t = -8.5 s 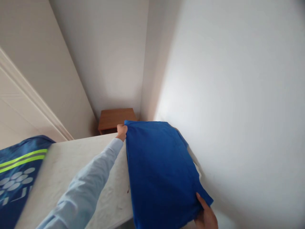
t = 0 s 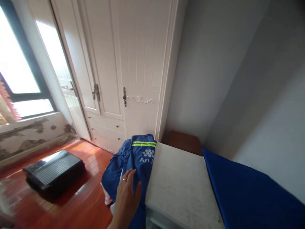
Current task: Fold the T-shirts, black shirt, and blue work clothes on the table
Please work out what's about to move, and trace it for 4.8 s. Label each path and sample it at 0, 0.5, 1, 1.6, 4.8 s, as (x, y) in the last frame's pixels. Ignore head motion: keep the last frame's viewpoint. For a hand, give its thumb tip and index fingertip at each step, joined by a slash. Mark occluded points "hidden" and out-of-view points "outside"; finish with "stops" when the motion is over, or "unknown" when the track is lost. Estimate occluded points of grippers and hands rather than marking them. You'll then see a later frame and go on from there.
blue work shirt with reflective stripes: (133, 167) (133, 175) (132, 174) (129, 175) outside
left hand: (138, 180)/(136, 171) (123, 184)/(119, 180) (124, 181)/(123, 177) (126, 193)/(125, 184) (154, 153)/(156, 161)

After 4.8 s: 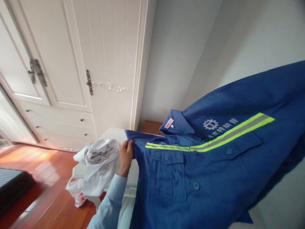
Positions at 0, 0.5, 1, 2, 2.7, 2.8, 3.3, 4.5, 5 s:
blue work shirt with reflective stripes: (195, 175) (165, 162) (161, 176) (160, 177) (158, 175) (157, 176) (154, 173) (158, 175) (158, 172)
white T-shirt: (98, 164) (98, 164) (98, 164) (98, 164) (98, 164) (98, 164) (102, 155) (101, 157) (98, 154)
left hand: (131, 141)/(134, 147) (122, 126)/(117, 124) (150, 149)/(147, 142) (152, 151)/(148, 144) (143, 148)/(143, 144) (130, 145)/(127, 139) (94, 125)/(96, 128) (87, 196)/(84, 195) (116, 154)/(113, 149)

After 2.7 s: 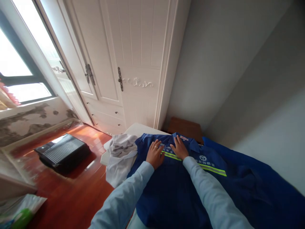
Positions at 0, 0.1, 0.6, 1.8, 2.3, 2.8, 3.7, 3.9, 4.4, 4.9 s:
blue work shirt with reflective stripes: (179, 188) (177, 188) (175, 181) (179, 185) (179, 184) (172, 185) (180, 192) (183, 194) (179, 190) (178, 190)
white T-shirt: (121, 156) (121, 156) (119, 153) (123, 150) (121, 147) stops
left hand: (163, 151)/(164, 146) (150, 145)/(147, 138) (117, 120)/(119, 123) (109, 183)/(107, 181) (136, 151)/(134, 144) (130, 150)/(132, 144) (154, 147)/(153, 138) (172, 153)/(171, 144) (168, 153)/(166, 144) (165, 149)/(162, 140)
right hand: (171, 144)/(174, 137) (171, 144)/(174, 138) (171, 144)/(173, 139) (172, 144)/(173, 140) (167, 145)/(167, 139) (143, 144)/(143, 146) outside/(228, 222) outside outside/(281, 219) (244, 179)/(253, 186)

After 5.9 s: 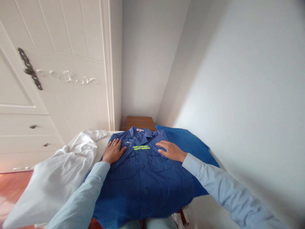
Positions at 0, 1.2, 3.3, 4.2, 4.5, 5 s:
blue work shirt with reflective stripes: (144, 178) (141, 173) (147, 195) (151, 220) (153, 213) (144, 155)
left hand: (125, 147)/(121, 141) (125, 149)/(121, 141) outside unknown
right hand: (158, 152)/(154, 145) (155, 145)/(154, 139) outside/(189, 224) outside (231, 191)/(227, 199) (164, 132)/(164, 134)

